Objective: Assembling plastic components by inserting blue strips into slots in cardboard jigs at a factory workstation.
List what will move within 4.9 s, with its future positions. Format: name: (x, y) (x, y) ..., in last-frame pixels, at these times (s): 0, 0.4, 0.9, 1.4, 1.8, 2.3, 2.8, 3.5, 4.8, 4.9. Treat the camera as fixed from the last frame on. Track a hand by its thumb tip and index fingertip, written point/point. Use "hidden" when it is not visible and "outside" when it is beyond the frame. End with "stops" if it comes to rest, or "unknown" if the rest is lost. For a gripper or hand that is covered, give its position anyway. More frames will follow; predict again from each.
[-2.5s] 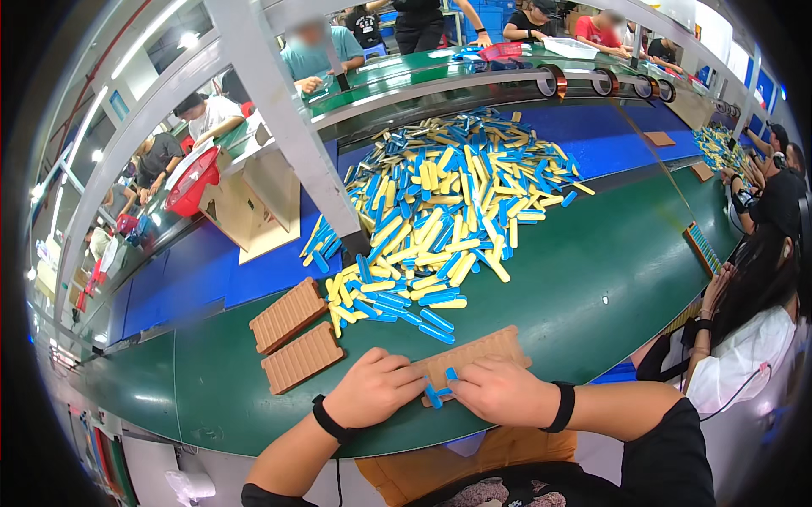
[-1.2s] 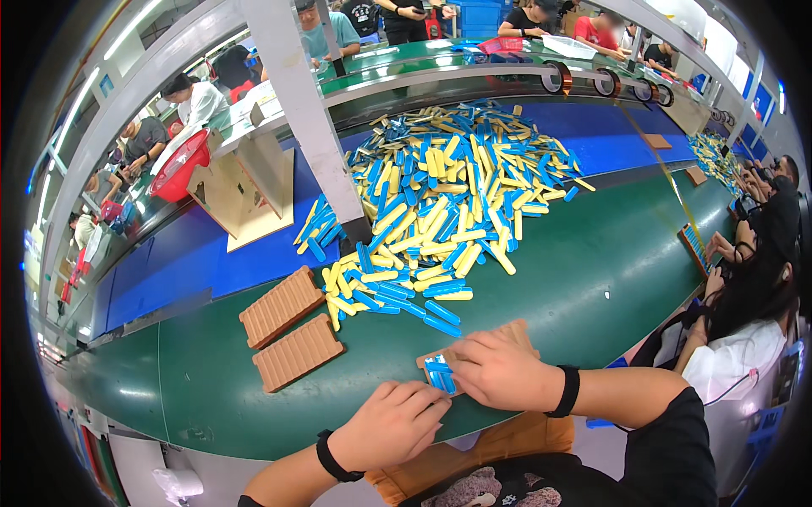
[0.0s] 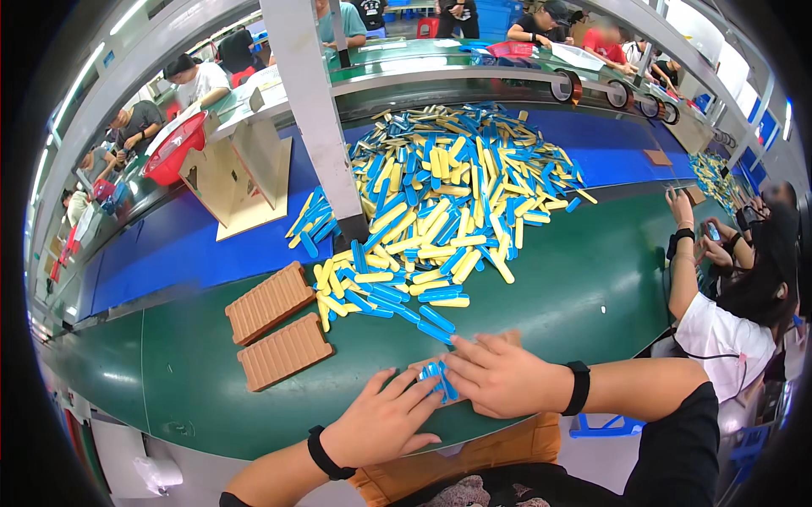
bunch of blue strips: (435, 324) (435, 324) (444, 327) (472, 366) (464, 372) stops
bunch of blue strips: hidden hidden hidden hidden hidden hidden (438, 295) (443, 296) (510, 353) (510, 352)
left hand: (436, 438)/(437, 396) (447, 443)/(450, 396) (428, 384)/(419, 349) (447, 359)/(441, 355) (444, 355)/(437, 348) (454, 425)/(452, 384) (455, 430)/(455, 383) (423, 385)/(424, 354) (469, 361)/(463, 354) (468, 361)/(462, 354)
right hand: (471, 391)/(451, 371) (433, 335)/(444, 316) (454, 342)/(462, 331) (476, 376)/(480, 354) (467, 377)/(465, 355) (482, 405)/(475, 380) (482, 362)/(474, 344) (456, 299)/(461, 293) (514, 338)/(504, 340) (514, 339)/(504, 340)

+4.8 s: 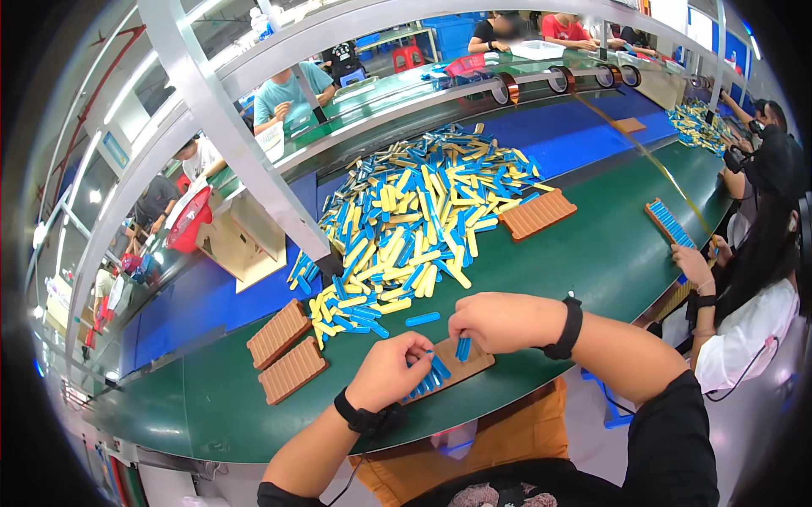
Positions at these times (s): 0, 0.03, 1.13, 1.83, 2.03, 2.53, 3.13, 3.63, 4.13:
bunch of blue strips: (463, 347) (463, 347) (448, 355) (441, 357) (444, 357) (448, 359) (439, 358) (445, 363) (449, 362)
left hand: (432, 360)/(428, 355) (431, 360)/(426, 355) (417, 438)/(423, 421) (433, 400)/(439, 377) (437, 396)/(445, 378) (441, 391)/(444, 376) (448, 400)/(443, 379) (448, 400)/(443, 366) (457, 408)/(449, 365)
right hand: (467, 334)/(460, 337) (468, 335)/(460, 338) (470, 356)/(463, 348) (474, 378)/(452, 359) (475, 387)/(457, 363) (469, 379)/(458, 358) (470, 379)/(454, 368) (482, 370)/(463, 358) (471, 389)/(461, 360)

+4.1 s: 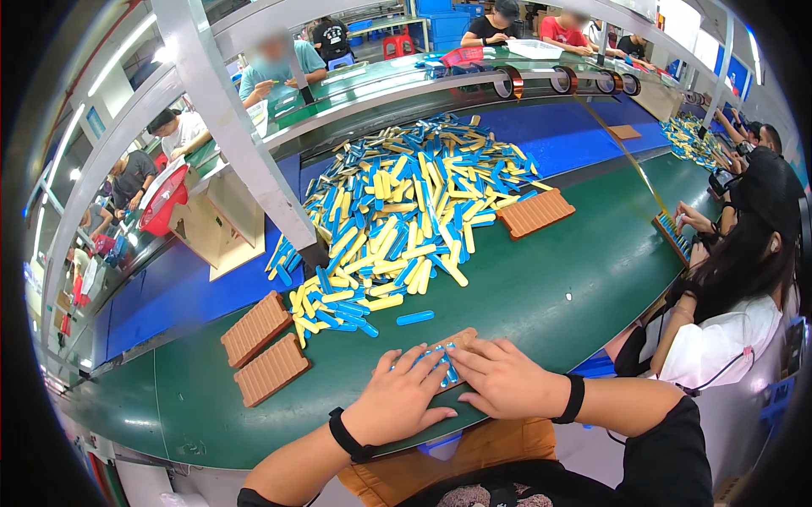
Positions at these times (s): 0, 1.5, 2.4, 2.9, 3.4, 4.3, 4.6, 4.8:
blue plastic strip: (415, 317) (459, 358) (464, 356) hidden hidden hidden hidden hidden
left hand: (453, 413)/(444, 367) (451, 416)/(450, 371) (405, 421)/(391, 368) (441, 419)/(437, 373) (438, 417)/(438, 371) (397, 419)/(394, 367) (390, 419)/(393, 368) (388, 417)/(395, 366)
right hand: (467, 392)/(457, 362) (477, 359)/(465, 346) (472, 313)/(474, 291) (465, 275)/(469, 269) (499, 357)/(495, 346) (476, 387)/(476, 346) (477, 388)/(477, 347) (495, 387)/(497, 353)

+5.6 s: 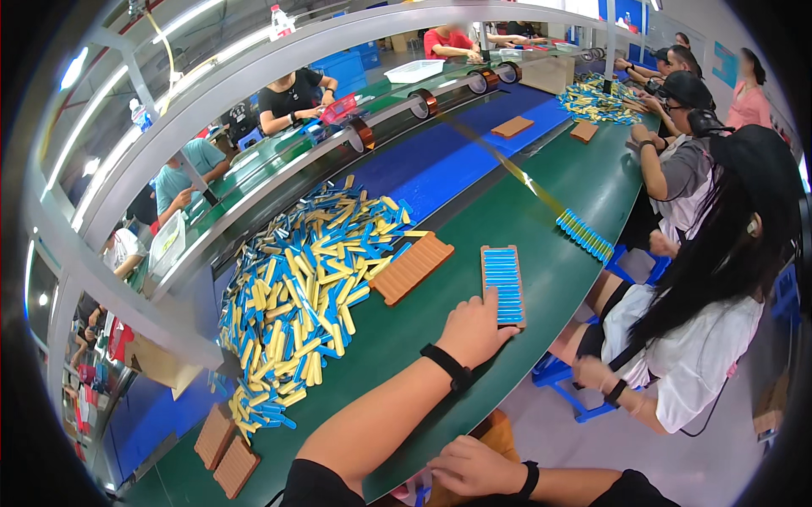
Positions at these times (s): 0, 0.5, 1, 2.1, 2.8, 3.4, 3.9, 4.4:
brown slotted jig: (502, 286) (501, 304) stops
brown slotted jig: (411, 267) (415, 265) (368, 400) (343, 467) (332, 469) stops
bunch of blue strips: hidden hidden hidden (341, 358) (323, 485) (324, 492) (316, 486) (324, 490)
left hand: (511, 333)/(489, 289) (411, 297)/(389, 264) (370, 436)/(341, 396) (344, 498)/(310, 465) (320, 487)/(313, 474) (302, 493)/(305, 487) (321, 506)/(318, 497) (335, 506)/(318, 492)
right hand: (436, 474)/(431, 465) (435, 475)/(430, 465) (433, 469)/(430, 458) (355, 363)/(346, 351) (330, 484)/(321, 474) (329, 483)/(321, 478) (324, 479)/(316, 472) (315, 482)/(312, 468)

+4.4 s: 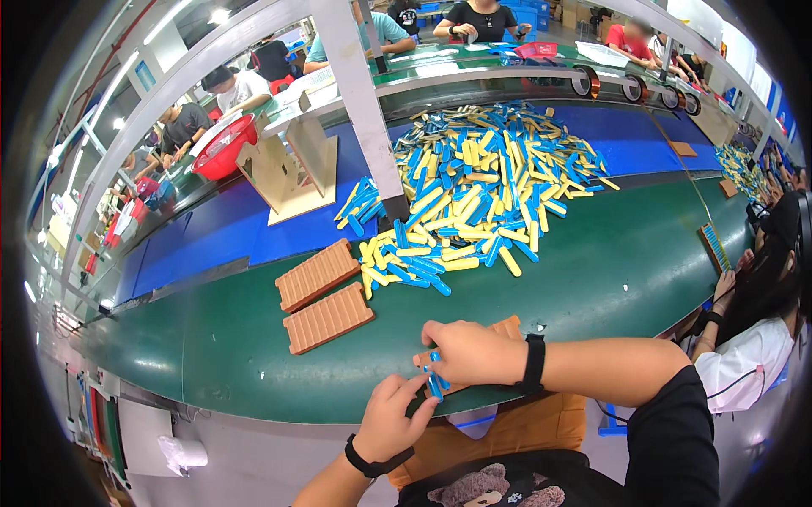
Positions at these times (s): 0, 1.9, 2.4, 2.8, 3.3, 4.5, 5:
brown slotted jig: (469, 356) (469, 356) (469, 356) (469, 356) (469, 356) (487, 354) (485, 353)
bunch of blue and yellow strips: hidden (480, 354) (470, 357) (481, 345) (477, 345) (516, 327) (527, 313)
left hand: (434, 403)/(428, 380) (471, 356)/(473, 343) (453, 362)/(457, 355) (447, 356)/(441, 346) (450, 361)/(440, 345) (466, 414)/(467, 365) (474, 365)/(473, 356)
right hand: (430, 367)/(431, 350) (484, 366)/(475, 354) (474, 364)/(468, 358) (485, 357)/(482, 348) (480, 353)/(485, 343) (518, 334)/(517, 325) (528, 323)/(528, 316)

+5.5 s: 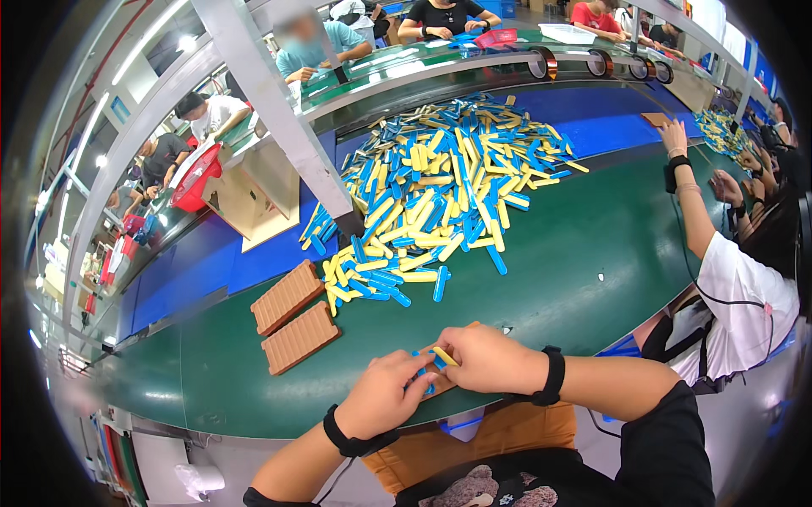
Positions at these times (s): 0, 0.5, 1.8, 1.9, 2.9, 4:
bunch of blue and yellow strips: (441, 357) (471, 338) (444, 368) (444, 369) (445, 364) hidden
left hand: (429, 378)/(435, 362) (441, 382)/(439, 356) (446, 420)/(432, 376) (446, 419)/(432, 376) (428, 425)/(415, 379) (430, 405)/(417, 356)
right hand: (443, 367)/(444, 352) (469, 346)/(470, 337) (475, 379)/(457, 360) (474, 380)/(455, 361) (476, 398)/(464, 369) (474, 381)/(474, 365)

